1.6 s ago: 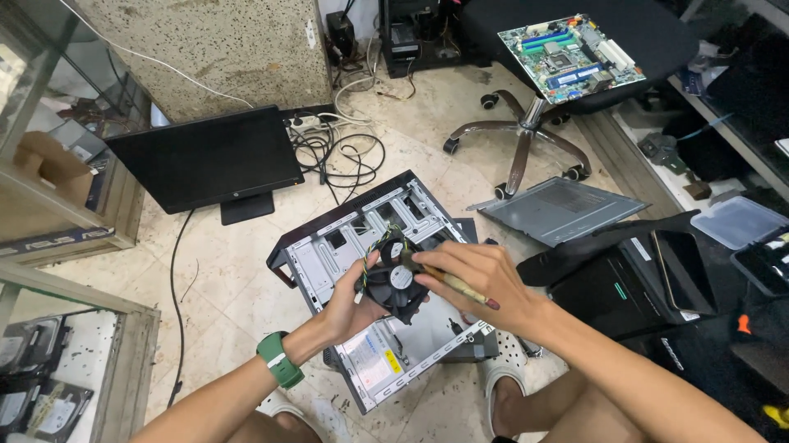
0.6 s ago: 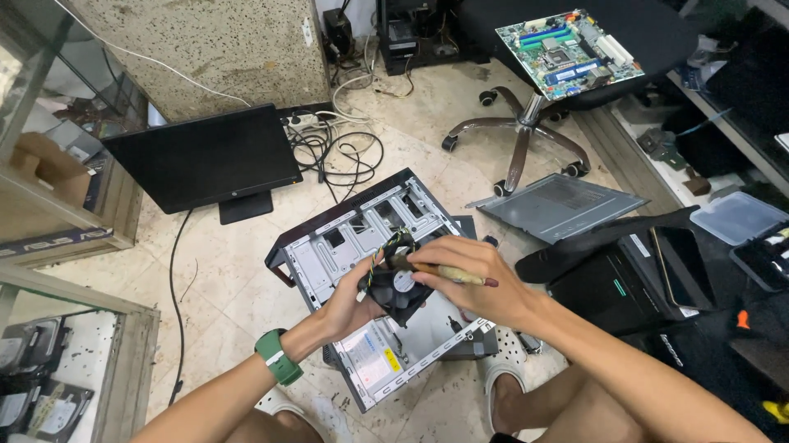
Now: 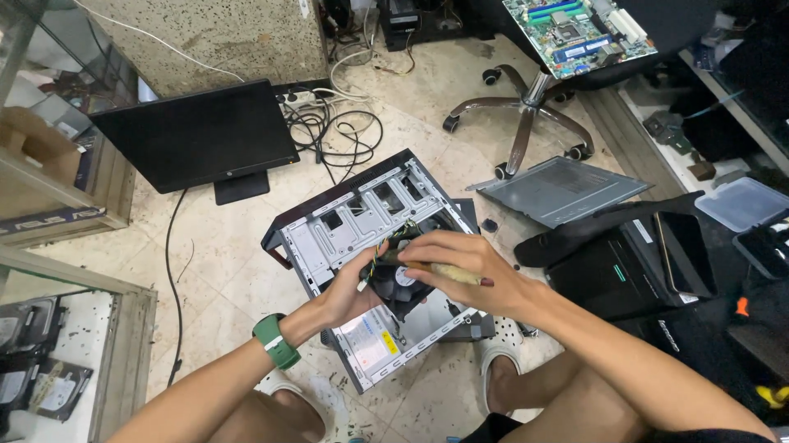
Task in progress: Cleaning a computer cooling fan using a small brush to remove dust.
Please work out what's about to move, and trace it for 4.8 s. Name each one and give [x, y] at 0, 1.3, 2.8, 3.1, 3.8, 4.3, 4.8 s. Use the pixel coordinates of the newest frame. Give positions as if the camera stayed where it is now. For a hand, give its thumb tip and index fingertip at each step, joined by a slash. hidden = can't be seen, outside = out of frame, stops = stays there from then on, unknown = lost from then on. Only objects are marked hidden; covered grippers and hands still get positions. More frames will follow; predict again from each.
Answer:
black computer cooling fan: [402, 278] [380, 251] [393, 249] stops
small wooden-handled paintbrush: [444, 269] [462, 247] [440, 262] [436, 266] [423, 278] [426, 284] [429, 293]
left hand: [394, 237]/[410, 249] [348, 230]/[370, 222] [371, 227]/[390, 226] [366, 226]/[384, 225] [368, 217]/[379, 205] [364, 230]/[379, 234] [362, 222]/[387, 222]
right hand: [410, 269]/[402, 262] [430, 251]/[418, 237] [413, 260]/[403, 255] [415, 265]/[405, 266] [401, 283]/[392, 279] [403, 281]/[394, 279] [403, 287]/[390, 287]

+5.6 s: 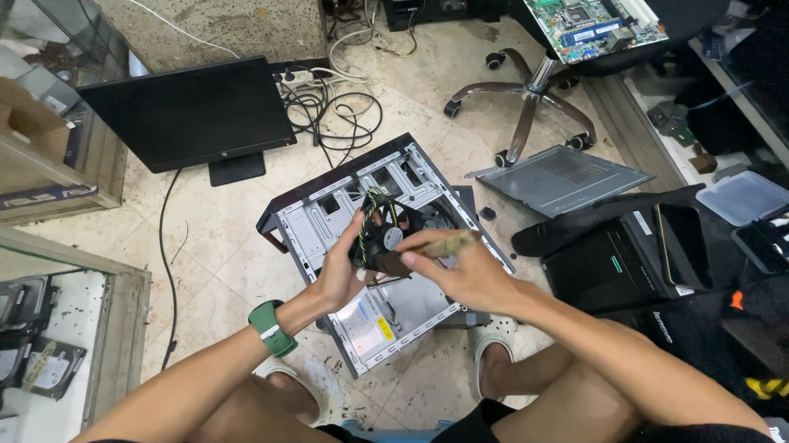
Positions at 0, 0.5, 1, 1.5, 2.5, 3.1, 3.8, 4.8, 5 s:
small wooden-handled paintbrush: [427, 251] [446, 235] [445, 240] [434, 255] stops
left hand: [361, 208]/[380, 222] [358, 210]/[384, 205] [354, 207]/[381, 212] [349, 206]/[375, 214] [352, 205]/[373, 219] [346, 208]/[366, 222] [354, 209]/[372, 225] stops
right hand: [409, 259]/[400, 255] [426, 238]/[414, 238] [423, 245]/[415, 243] [412, 254]/[403, 252] [408, 261]/[403, 261] stops

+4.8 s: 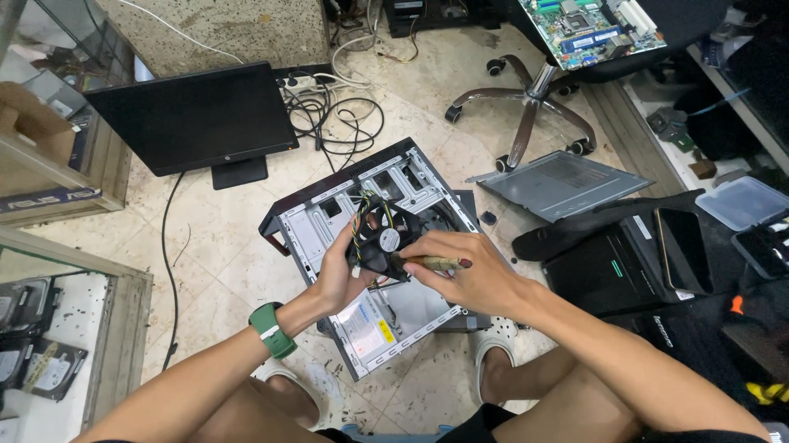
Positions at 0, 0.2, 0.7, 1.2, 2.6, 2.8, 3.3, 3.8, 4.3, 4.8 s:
black computer cooling fan: [387, 240] [387, 241] [389, 241] [391, 242] [392, 289] [400, 292] [413, 294] [413, 294] [415, 289] [421, 292]
small wooden-handled paintbrush: [432, 262] [432, 262] [432, 262] [432, 262] [448, 271] [441, 298] [455, 279] [454, 263] [441, 278] [440, 278]
left hand: [359, 212]/[376, 229] [358, 212]/[376, 230] [357, 216]/[376, 231] [362, 216]/[380, 231] [351, 293]/[375, 282] [363, 297]/[383, 290] [378, 295]/[400, 292] [369, 294]/[397, 290] [376, 294]/[397, 281] [384, 292]/[406, 273]
right hand: [411, 262]/[404, 259] [410, 263]/[403, 259] [411, 262]/[403, 259] [413, 264]/[404, 259] [421, 268]/[413, 261] [415, 295]/[405, 288] [429, 280]/[425, 283] [433, 263]/[427, 260] [423, 282]/[415, 276] [418, 278]/[410, 275]

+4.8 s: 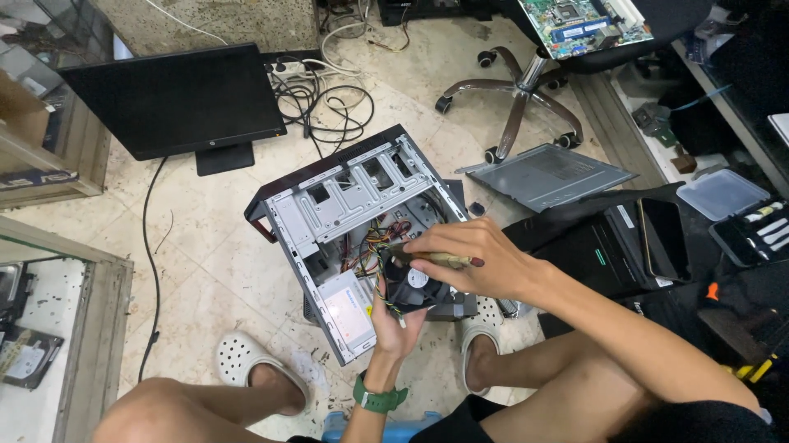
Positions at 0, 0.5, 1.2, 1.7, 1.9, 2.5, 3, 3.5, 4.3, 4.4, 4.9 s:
black computer cooling fan: [414, 277] [413, 277] [406, 274] [399, 268] stops
small wooden-handled paintbrush: [438, 258] [435, 262] [427, 265] [432, 267] [421, 281] [420, 283] [420, 285] [419, 284] [419, 283] [420, 276] [421, 285]
left hand: [377, 276]/[400, 259] [375, 276]/[397, 260] [372, 276]/[394, 257] [359, 266]/[388, 249] [364, 273]/[391, 257] [359, 270]/[390, 257] [356, 265]/[386, 255] [354, 264]/[386, 259] [356, 265]/[390, 263] [356, 268]/[388, 262] [358, 271]/[386, 259]
right hand: [416, 259]/[408, 256] [413, 264]/[407, 261] [402, 274]/[399, 271] [413, 271]/[410, 272] [403, 290]/[400, 287] [406, 293]/[403, 292] [406, 294]/[406, 294] [406, 295]/[401, 288] [407, 292]/[399, 292] [411, 290]/[403, 287] [409, 296]/[397, 292]

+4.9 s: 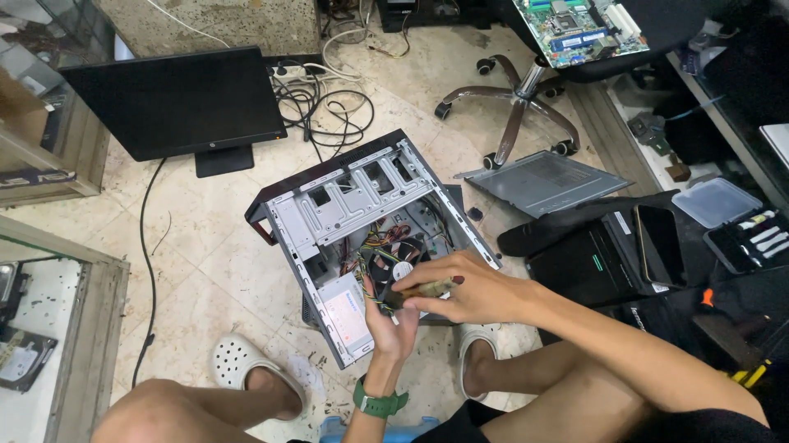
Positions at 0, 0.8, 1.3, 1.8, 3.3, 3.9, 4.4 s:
black computer cooling fan: [399, 272] [402, 273] [411, 277] stops
small wooden-handled paintbrush: [423, 289] [438, 264] [433, 270] [445, 256] stops
left hand: [359, 274]/[387, 262] [363, 273]/[385, 260] [379, 276]/[402, 271] [378, 274]/[401, 279] [370, 271]/[393, 280] [368, 268]/[393, 279] [373, 271]/[396, 282]
right hand: [411, 300]/[399, 296] [421, 270]/[409, 263] [415, 278]/[404, 272] [426, 259]/[416, 254] [423, 263]/[413, 255] [423, 263]/[410, 260] [423, 261]/[408, 254]

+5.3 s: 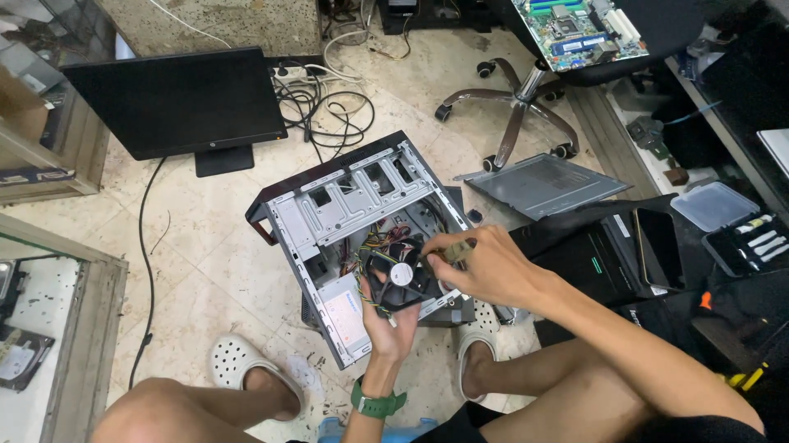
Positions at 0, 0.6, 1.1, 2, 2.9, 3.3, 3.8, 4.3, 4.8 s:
black computer cooling fan: [399, 274] [401, 277] [407, 280] [422, 279] [416, 292] [405, 286] [403, 287] [394, 286] [412, 299]
small wooden-handled paintbrush: [446, 253] [437, 275] [429, 279] [424, 250] [444, 237] [474, 228] [446, 259] [437, 267] [430, 289]
left hand: [354, 276]/[382, 284] [360, 270]/[388, 278] [370, 281]/[394, 280] [427, 296]/[421, 267] [362, 270]/[404, 246] [345, 264]/[393, 247] [342, 273]/[387, 248] [335, 284]/[373, 252] [373, 282]/[419, 262]
right hand: [433, 258]/[427, 260] [417, 272]/[406, 270] [410, 283]/[395, 280] [414, 283]/[409, 244] [435, 256]/[427, 241] [462, 225]/[439, 235] [426, 259]/[414, 255] [422, 276]/[418, 275] [407, 300]/[395, 287]

